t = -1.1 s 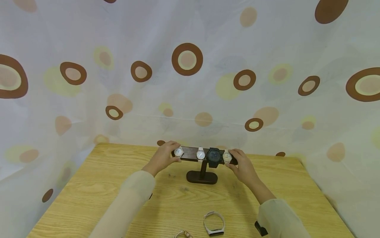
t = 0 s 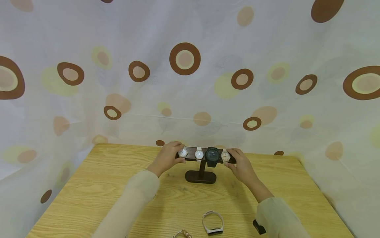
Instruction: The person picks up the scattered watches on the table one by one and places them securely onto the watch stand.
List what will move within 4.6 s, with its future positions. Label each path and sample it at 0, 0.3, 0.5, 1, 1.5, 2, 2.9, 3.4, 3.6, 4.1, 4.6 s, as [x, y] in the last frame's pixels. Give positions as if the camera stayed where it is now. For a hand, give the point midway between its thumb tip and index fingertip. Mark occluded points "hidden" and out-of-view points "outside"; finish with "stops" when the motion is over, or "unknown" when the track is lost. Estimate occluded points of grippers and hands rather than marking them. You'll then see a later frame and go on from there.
left hand: [190, 152] [191, 152] [191, 152] [193, 153] [195, 153] [196, 153] [191, 152] [179, 153] [174, 155] [178, 174] [194, 195]

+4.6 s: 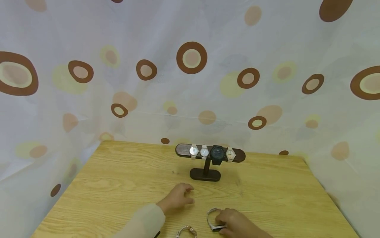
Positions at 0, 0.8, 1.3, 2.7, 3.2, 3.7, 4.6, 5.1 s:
white fitness band with black screen: [217, 221] [208, 210] [206, 201] [208, 197] [209, 197] [211, 197] [227, 188] [240, 177]
left hand: [198, 192] [210, 190] [210, 186] [214, 192] [215, 191] [217, 190] [194, 178] [181, 164]
right hand: [220, 223] [212, 207] [212, 196] [213, 191] [212, 192] [213, 191] [229, 184] [242, 174]

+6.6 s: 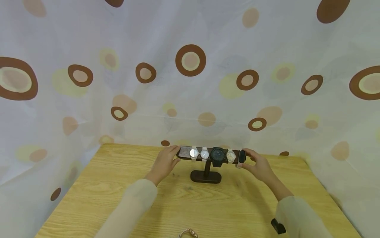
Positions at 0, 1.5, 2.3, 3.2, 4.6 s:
rose gold metal watch: [189, 234] [189, 234] [189, 234] [188, 235] [200, 205]
left hand: [185, 152] [182, 153] [185, 183] [192, 224] [206, 201]
right hand: [243, 155] [246, 153] [228, 189] [199, 221] [206, 197]

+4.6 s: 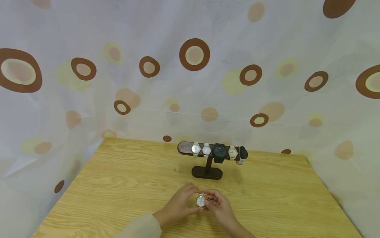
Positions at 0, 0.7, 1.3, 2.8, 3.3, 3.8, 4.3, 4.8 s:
rose gold metal watch: [201, 201] [194, 195] [182, 190] [175, 165] [175, 150] [178, 146] stops
left hand: [207, 197] [200, 193] [188, 188] [181, 164] [181, 149] [184, 146] stops
right hand: [207, 193] [223, 185] [243, 173] [241, 152] stops

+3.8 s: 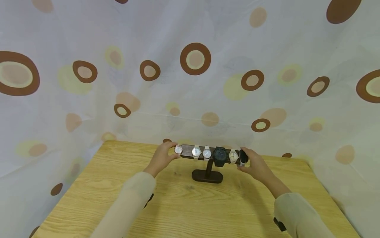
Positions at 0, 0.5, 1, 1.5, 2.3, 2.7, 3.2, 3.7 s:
rose gold metal watch: [178, 149] [179, 150] [180, 150] [182, 150] [186, 151] [186, 151] [187, 152] hidden
left hand: [184, 149] [185, 150] [186, 150] [188, 149] [193, 150] stops

